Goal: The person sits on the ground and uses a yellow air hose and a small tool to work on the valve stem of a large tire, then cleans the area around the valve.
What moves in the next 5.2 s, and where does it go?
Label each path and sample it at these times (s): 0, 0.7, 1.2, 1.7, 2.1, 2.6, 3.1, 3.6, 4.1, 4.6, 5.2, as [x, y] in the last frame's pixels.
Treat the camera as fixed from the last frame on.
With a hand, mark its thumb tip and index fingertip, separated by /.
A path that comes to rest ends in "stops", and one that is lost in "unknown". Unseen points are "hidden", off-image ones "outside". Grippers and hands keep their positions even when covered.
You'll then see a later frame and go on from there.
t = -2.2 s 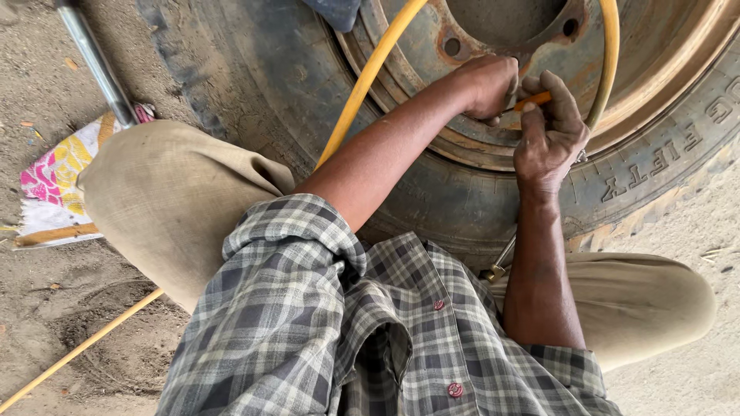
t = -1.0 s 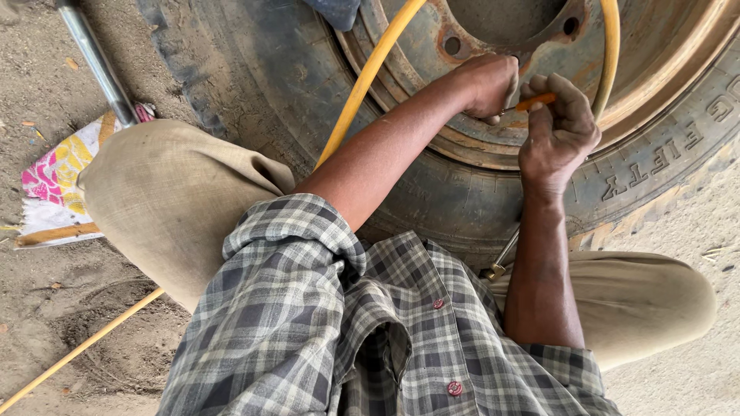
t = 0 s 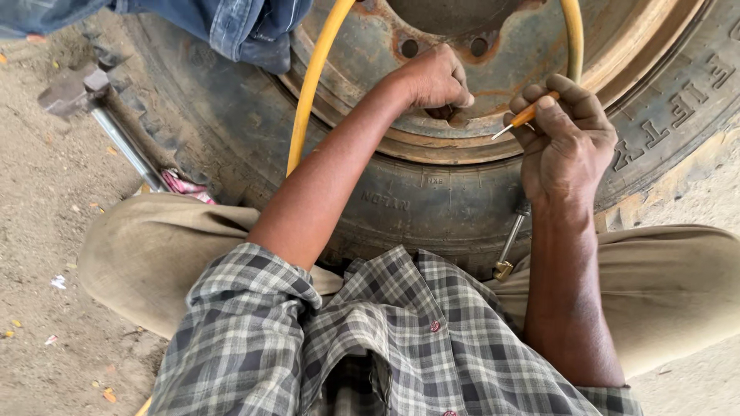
small orange-handled valve tool: [524, 116] [509, 110] [506, 111] [562, 109] [536, 107] [520, 114] [504, 100] [495, 96] [492, 96] stops
left hand: [467, 104]/[462, 102] [453, 99]/[454, 104] [439, 102]/[449, 106] [438, 116]/[447, 106] [437, 145]/[450, 114] [442, 140]/[461, 112] [444, 129]/[470, 105] [450, 130]/[474, 96] stops
right hand: [547, 97]/[553, 80] [534, 94]/[531, 75] [533, 94]/[524, 70] [579, 91]/[587, 79] [541, 93]/[548, 80] [524, 113]/[536, 98] [512, 99]/[521, 91] [502, 97]/[510, 89] [498, 89]/[504, 84] [500, 99]/[505, 89] [491, 96]/[495, 90]

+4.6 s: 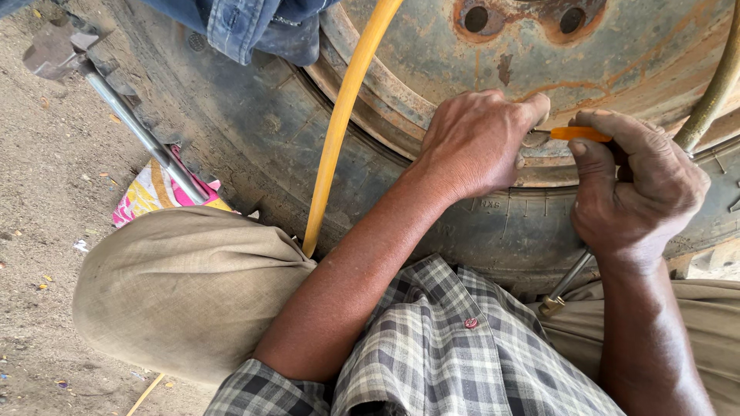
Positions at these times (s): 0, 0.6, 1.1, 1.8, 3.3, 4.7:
small orange-handled valve tool: [571, 133] [565, 136] [546, 138] [548, 127] [548, 136] [559, 122]
left hand: [496, 148]/[530, 115] [499, 148]/[530, 117] [496, 143]/[518, 131] [497, 133]/[514, 127] [514, 154]/[519, 121] [517, 133]/[531, 92]
right hand: [582, 137]/[591, 127] [570, 133]/[578, 128] [552, 134]/[558, 135] [548, 128]/[572, 141] [557, 142]/[558, 137] [566, 120]/[575, 112]

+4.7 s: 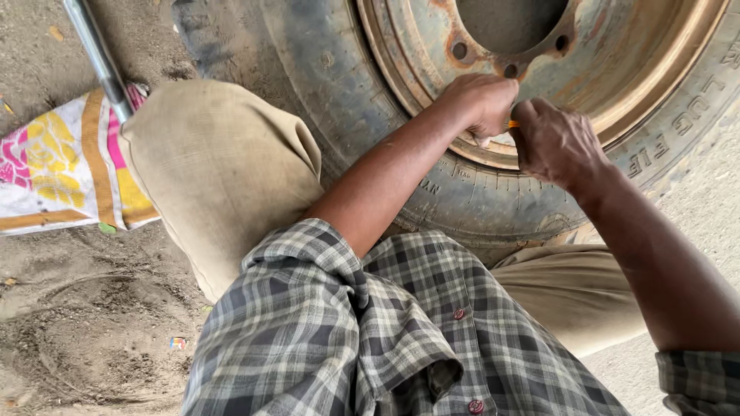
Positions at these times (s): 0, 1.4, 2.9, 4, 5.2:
left hand: [478, 134]/[487, 110] [483, 134]/[487, 105] [474, 129]/[479, 119] [462, 148]/[469, 135] [485, 138]/[489, 126]
right hand: [519, 122]/[523, 119] [525, 118]/[526, 123] [496, 137]/[498, 133] [495, 141]/[493, 132] [511, 117]/[524, 117]

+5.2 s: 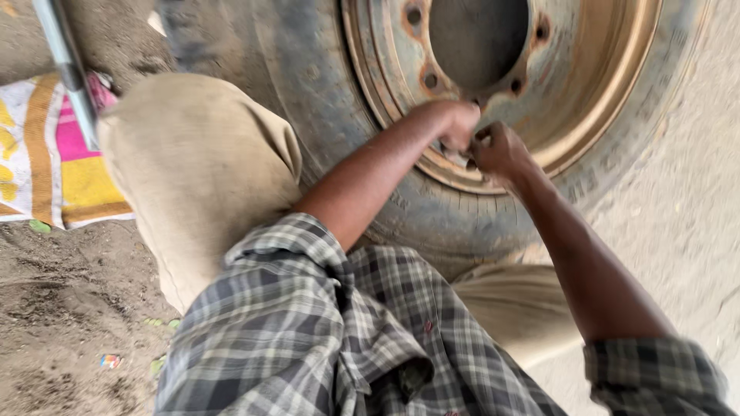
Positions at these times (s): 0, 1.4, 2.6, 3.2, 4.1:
small orange-handled valve tool: hidden [476, 157] hidden hidden [486, 191]
left hand: [447, 160]/[451, 151] [455, 163]/[454, 156] [448, 159]/[442, 152] [450, 154]/[443, 148] [438, 140]/[428, 135]
right hand: [471, 144]/[481, 146] [473, 156]/[478, 158] [463, 156]/[465, 150] [474, 152]/[476, 163] [485, 189]/[482, 197]

